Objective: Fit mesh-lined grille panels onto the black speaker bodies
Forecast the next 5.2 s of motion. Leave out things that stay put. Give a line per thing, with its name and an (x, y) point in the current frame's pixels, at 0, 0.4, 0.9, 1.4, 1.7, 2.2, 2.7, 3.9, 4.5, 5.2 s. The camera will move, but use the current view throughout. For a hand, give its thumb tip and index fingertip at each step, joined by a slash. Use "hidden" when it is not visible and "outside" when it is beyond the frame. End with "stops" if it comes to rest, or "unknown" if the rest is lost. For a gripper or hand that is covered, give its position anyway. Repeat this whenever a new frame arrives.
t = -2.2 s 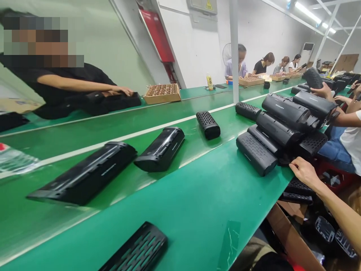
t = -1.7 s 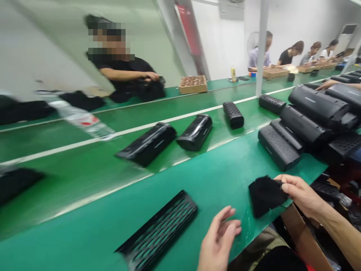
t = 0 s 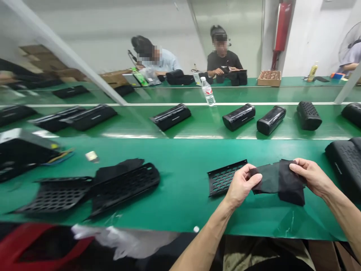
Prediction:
black perforated grille panel: (225, 178) (225, 178) (225, 178) (225, 178) (234, 179) (241, 188) (250, 198) (248, 202) (247, 204) (248, 212)
black mesh fabric sheet: (271, 178) (246, 182) (234, 178) (233, 178) (235, 178) (242, 191) (250, 201) (248, 205) (248, 207) (249, 215)
black mesh fabric sheet: (292, 184) (273, 181) stops
left hand: (265, 175)/(257, 176) (228, 179)/(225, 181) (215, 177)/(215, 178) (203, 192)/(210, 187) (214, 178)/(213, 175) (225, 191)/(222, 180) (228, 191)/(229, 190) (227, 194)/(227, 191) (228, 193)/(227, 192) (242, 195)/(244, 198)
right hand: (289, 164)/(293, 171) (261, 166)/(267, 175) (249, 161)/(253, 167) (257, 174)/(252, 175) (248, 165)/(249, 163) (252, 174)/(258, 173) (260, 181)/(263, 182) (263, 188)/(264, 189) (263, 189)/(265, 190) (262, 195)/(264, 196)

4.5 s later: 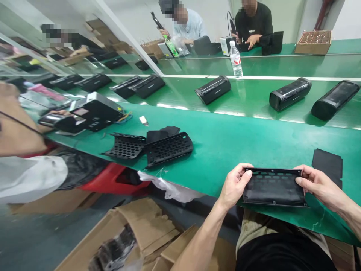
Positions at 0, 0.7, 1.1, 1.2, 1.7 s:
left hand: (255, 172)/(253, 170) (269, 177)/(270, 180) (249, 179)/(249, 178) (249, 182)/(249, 182) (253, 189)/(254, 181)

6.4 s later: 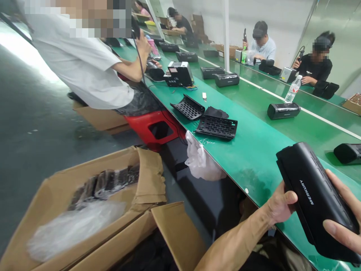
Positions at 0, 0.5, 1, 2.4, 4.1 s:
black perforated grille panel: (294, 197) (294, 192) (294, 190) (315, 199) (324, 181)
black speaker body: (317, 199) (316, 191) (316, 189) (323, 185) (319, 192)
left hand: (298, 197)/(312, 181) (296, 187)/(308, 174) (301, 188)/(307, 170) (301, 181)/(299, 143) unknown

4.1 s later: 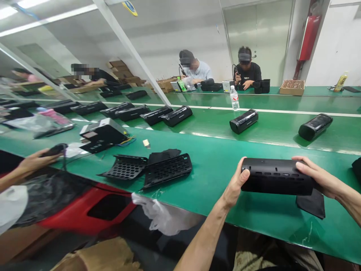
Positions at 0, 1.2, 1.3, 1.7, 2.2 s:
black perforated grille panel: (276, 167) (278, 177) (278, 175) (271, 167) hidden
black speaker body: (276, 179) (278, 181) (278, 178) (271, 170) hidden
right hand: (295, 165)/(292, 159) (295, 170)/(293, 171) (295, 168)/(292, 174) (285, 188)/(278, 156) unknown

